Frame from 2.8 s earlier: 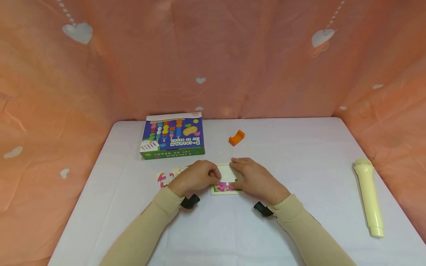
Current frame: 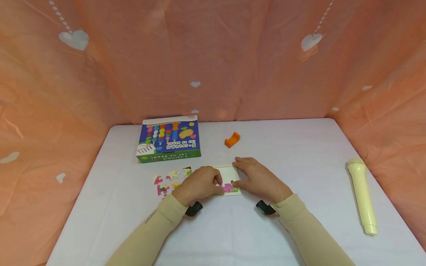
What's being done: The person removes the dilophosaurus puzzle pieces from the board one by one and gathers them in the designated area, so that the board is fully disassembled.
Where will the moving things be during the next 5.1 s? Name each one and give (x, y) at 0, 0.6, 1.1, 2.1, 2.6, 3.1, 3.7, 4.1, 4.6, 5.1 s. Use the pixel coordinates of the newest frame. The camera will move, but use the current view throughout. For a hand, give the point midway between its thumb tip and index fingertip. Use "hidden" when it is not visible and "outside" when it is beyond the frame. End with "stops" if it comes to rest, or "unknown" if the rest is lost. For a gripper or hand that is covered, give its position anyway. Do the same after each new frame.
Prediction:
mostly pink edge puzzle piece: (227, 188) (226, 188) (227, 187) (217, 183) (185, 191) (183, 199) (184, 201) hidden hidden hidden
left hand: (220, 190) (220, 189) (221, 188) (212, 180) (179, 190) (178, 197) (196, 184) (230, 184) (231, 187) (232, 183)

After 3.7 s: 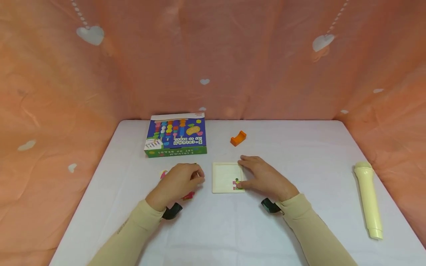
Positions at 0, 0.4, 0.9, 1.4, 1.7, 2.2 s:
left hand: (201, 181) (234, 182) (236, 185) (237, 182) (237, 179) (233, 175)

